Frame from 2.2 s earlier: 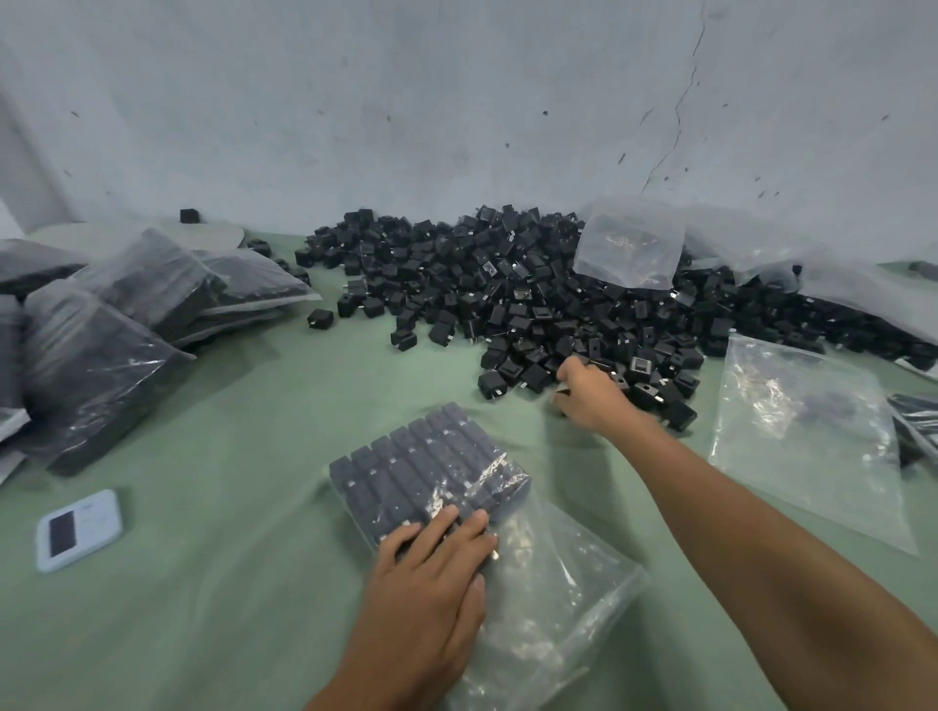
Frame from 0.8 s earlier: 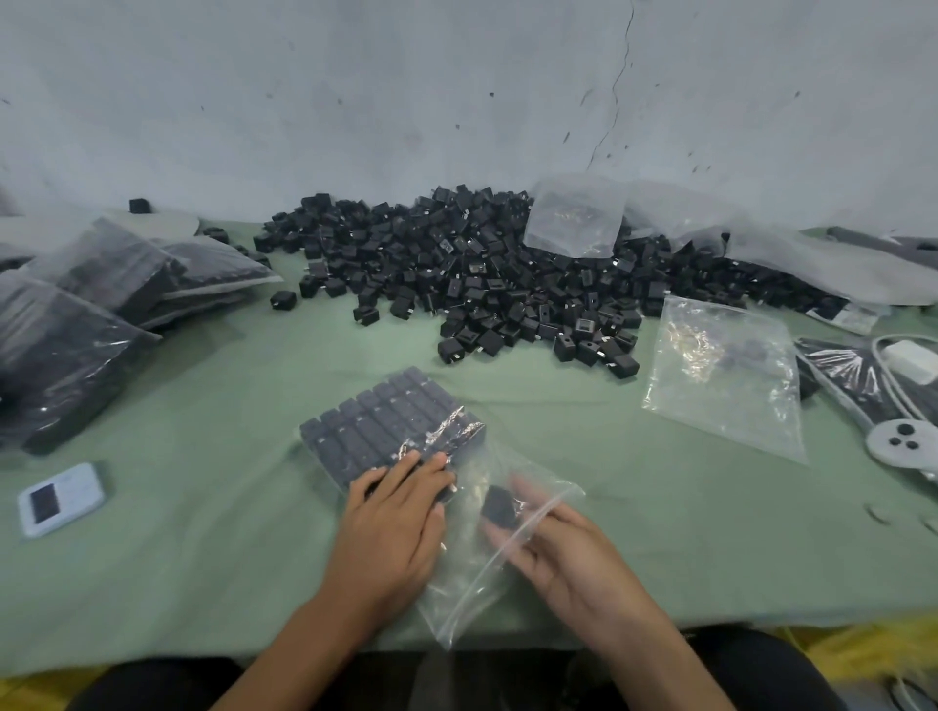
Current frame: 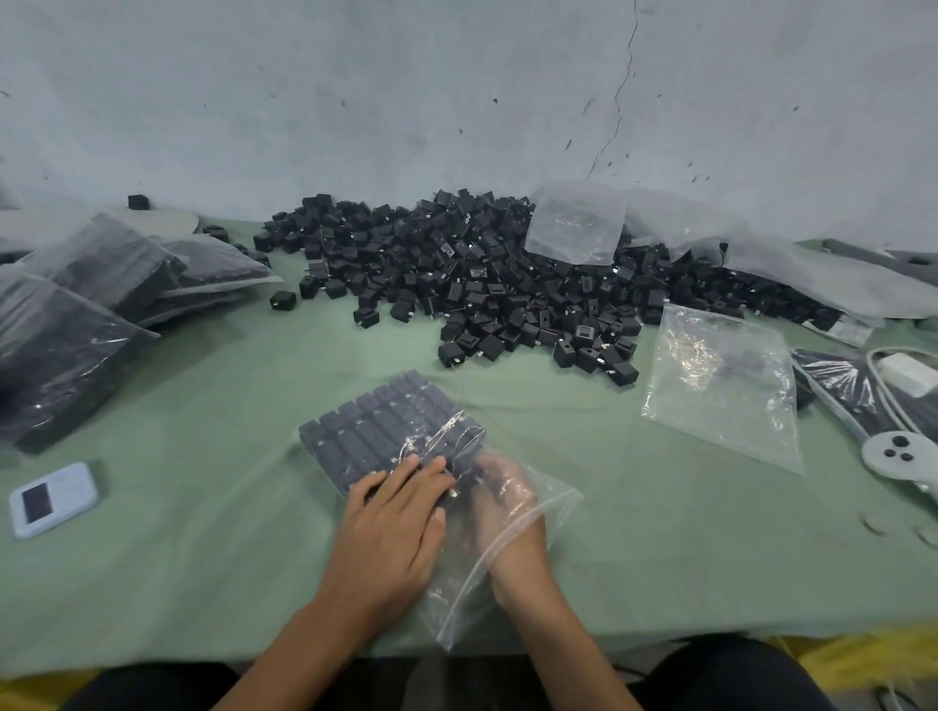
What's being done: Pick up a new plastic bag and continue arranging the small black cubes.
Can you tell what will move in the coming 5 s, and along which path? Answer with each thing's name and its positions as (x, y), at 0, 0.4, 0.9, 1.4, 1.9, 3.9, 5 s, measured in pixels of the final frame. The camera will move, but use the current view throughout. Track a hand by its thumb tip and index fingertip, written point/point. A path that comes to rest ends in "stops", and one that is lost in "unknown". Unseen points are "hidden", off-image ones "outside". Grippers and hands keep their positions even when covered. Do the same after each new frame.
clear zip bag with rows of black cubes: (435, 488) (435, 489) (436, 491) (437, 492) (437, 492) (439, 448) (438, 492)
left hand: (433, 511)/(447, 490) (435, 514)/(446, 487) (429, 504)/(390, 444) (430, 504)/(407, 444) (442, 500)/(455, 463) (438, 468)/(487, 462) (447, 498)/(460, 475)
right hand: (468, 484)/(465, 460) (462, 489)/(455, 466) (468, 493)/(466, 470) (457, 502)/(461, 465) (460, 492)/(463, 470) (503, 339)/(510, 319) (622, 517)/(621, 479)

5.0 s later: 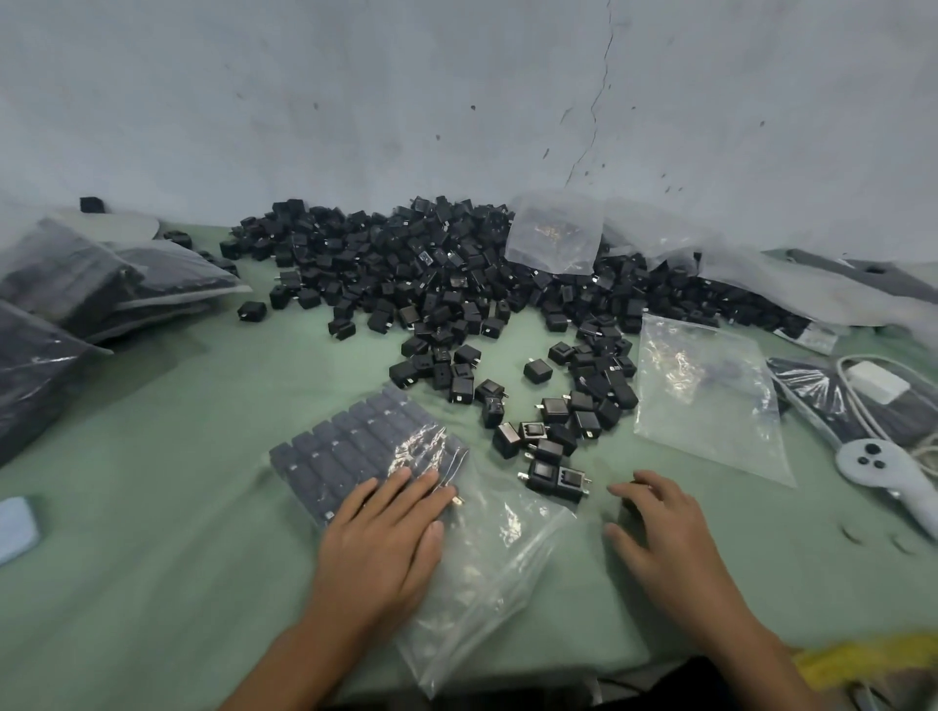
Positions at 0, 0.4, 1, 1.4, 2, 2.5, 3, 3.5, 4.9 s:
black charger cubes: (630, 510) (663, 500) (540, 605) (485, 530) (475, 503) (467, 499) (461, 500) (450, 498) hidden
black charger cube: (572, 484) (572, 484) (572, 484) (572, 484) (572, 484) (572, 484) (572, 484) (572, 484) (588, 496)
left hand: (430, 525)/(443, 497) (431, 524)/(444, 495) (431, 523)/(442, 495) (435, 526)/(444, 493) (439, 529)/(443, 490) (440, 529)/(444, 491) (440, 530)/(444, 485) (444, 527)/(446, 468) (458, 494)/(467, 453)
right hand: (610, 534)/(608, 495) (646, 504)/(653, 471) (527, 603)/(529, 589) (485, 519)/(481, 502) (472, 501)/(490, 471) (479, 497)/(473, 471) (469, 492)/(462, 474) (455, 509)/(461, 457) (577, 491)/(585, 488)

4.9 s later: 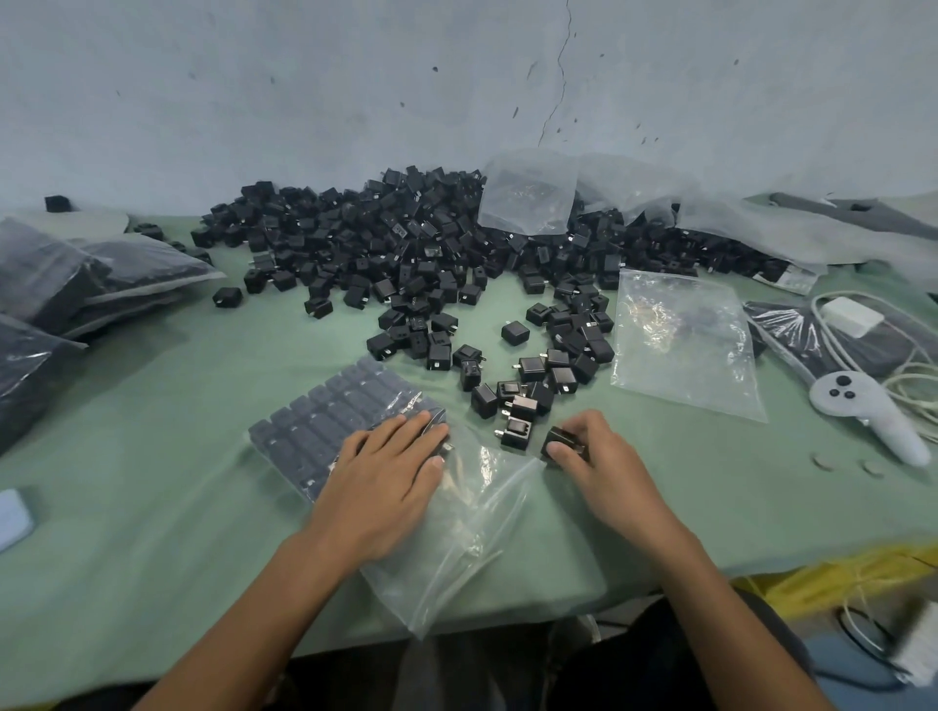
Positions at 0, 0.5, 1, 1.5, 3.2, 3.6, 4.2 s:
black charger cube: (561, 446) (470, 481) hidden hidden hidden hidden hidden
left hand: (432, 452)/(442, 415) (426, 455)/(443, 414) (424, 455)/(443, 414) (426, 456)/(442, 413) (491, 475)/(508, 469) (490, 480)/(508, 481) (431, 597)/(424, 559)
right hand: (552, 442)/(560, 439) (472, 492)/(455, 477) (490, 463)/(480, 433) (480, 462)/(469, 440) unknown

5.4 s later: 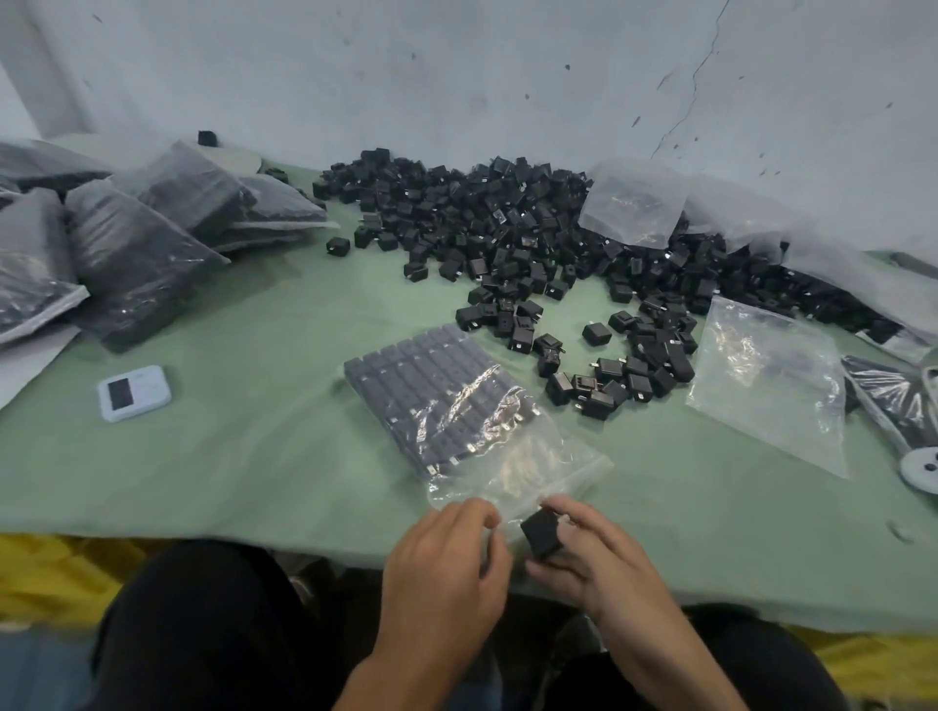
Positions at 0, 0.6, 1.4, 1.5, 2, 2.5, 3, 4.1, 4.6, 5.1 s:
black charger cube: (542, 532) (483, 487) (476, 487) (473, 484) (462, 489) (457, 495) (452, 492) hidden hidden hidden
black charger cube: (598, 405) (598, 405) (598, 405) (598, 405) (598, 405) (598, 405) (598, 405) (598, 404) (606, 547) (480, 481)
left hand: (501, 539)/(498, 536) (508, 549)/(510, 525) (494, 562)/(502, 535) (497, 562)/(502, 534) (501, 547)/(514, 517) (497, 565)/(506, 539) (414, 497)/(410, 452) (447, 469)/(421, 442) stops
right hand: (559, 531)/(536, 508) (478, 501)/(492, 472) (463, 506)/(466, 473) (459, 504)/(466, 466) (483, 523)/(459, 499) (462, 514)/(457, 507) (454, 505)/(458, 486) (591, 414)/(594, 388) (597, 542)/(583, 519) (490, 498)/(477, 464)

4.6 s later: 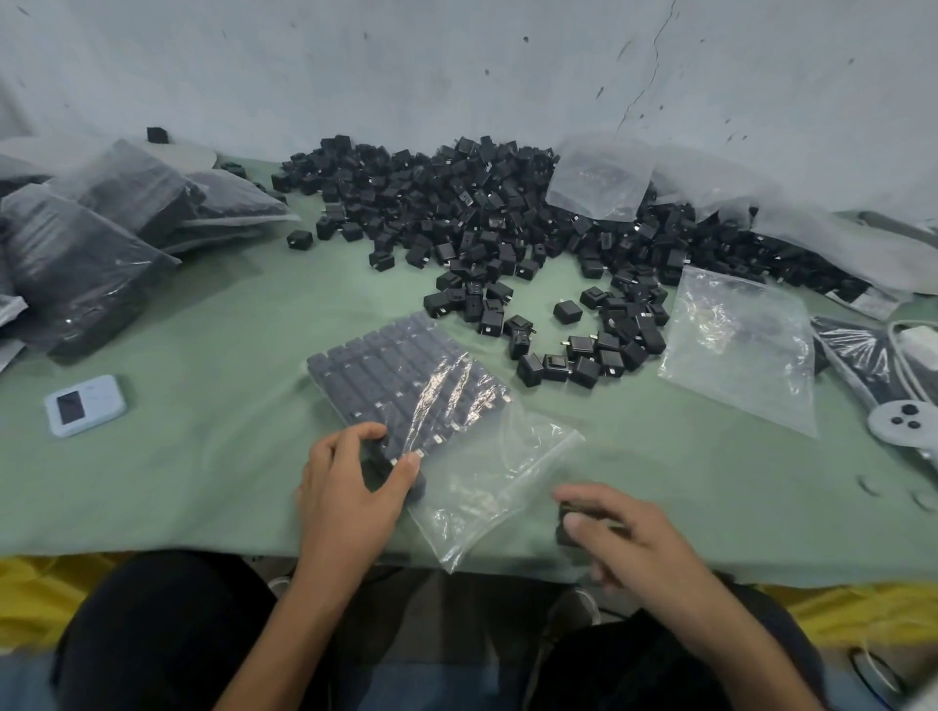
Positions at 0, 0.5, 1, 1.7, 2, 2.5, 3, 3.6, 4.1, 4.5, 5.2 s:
black charger cube: (577, 523) (449, 468) (429, 469) (431, 479) (431, 479) hidden hidden hidden hidden hidden hidden
black charger cube: (529, 369) (529, 369) (529, 369) (529, 369) (529, 369) (529, 369) (554, 361) (506, 511) (451, 457) (448, 457) (455, 465)
left hand: (414, 458)/(386, 433) (413, 458)/(387, 431) (398, 454)/(385, 430) (396, 453)/(389, 425) (416, 448)/(393, 422) (424, 448)/(391, 422) (423, 449)/(392, 423) (421, 448)/(390, 422) (421, 447)/(390, 421) (420, 448)/(391, 423) (422, 445)/(380, 400)
right hand: (567, 519)/(551, 498) (459, 484)/(444, 451) (443, 486)/(431, 467) (423, 494)/(417, 477) (423, 492)/(422, 481) (583, 401)/(568, 393) (537, 364)/(547, 352) (503, 516)/(492, 482) (449, 462)/(453, 438) (454, 464)/(449, 449) (449, 486)/(453, 454)

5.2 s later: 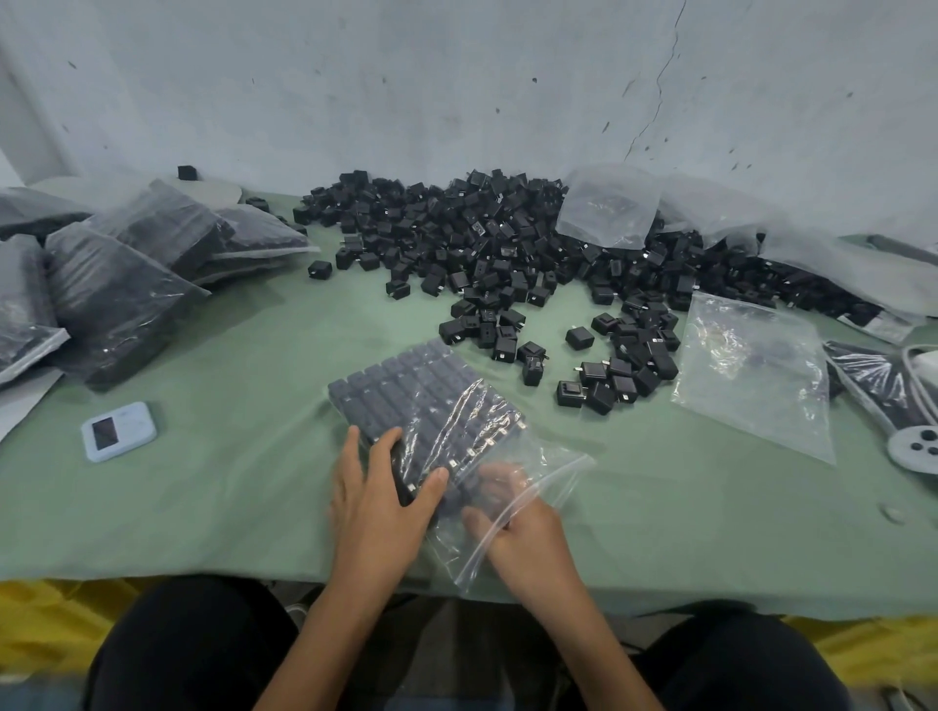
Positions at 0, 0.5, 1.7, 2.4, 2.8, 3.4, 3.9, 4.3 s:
clear zip bag with rows of black cubes: (454, 449) (450, 445) (437, 387) stops
black charger cube: (599, 397) (599, 397) (599, 397) (611, 431) (497, 432) (473, 411) (470, 406) (467, 408)
black charger cube: (570, 393) (570, 393) (570, 393) (591, 410) (594, 402) stops
left hand: (440, 471)/(399, 427) (446, 458)/(410, 406) (440, 392)/(404, 356) stops
right hand: (466, 513)/(471, 481) (447, 514)/(463, 472) (481, 445)/(468, 435) (574, 420)/(581, 397) (480, 448)/(476, 428) (471, 411)/(463, 397) (466, 390)/(464, 391) (462, 393)/(459, 387)

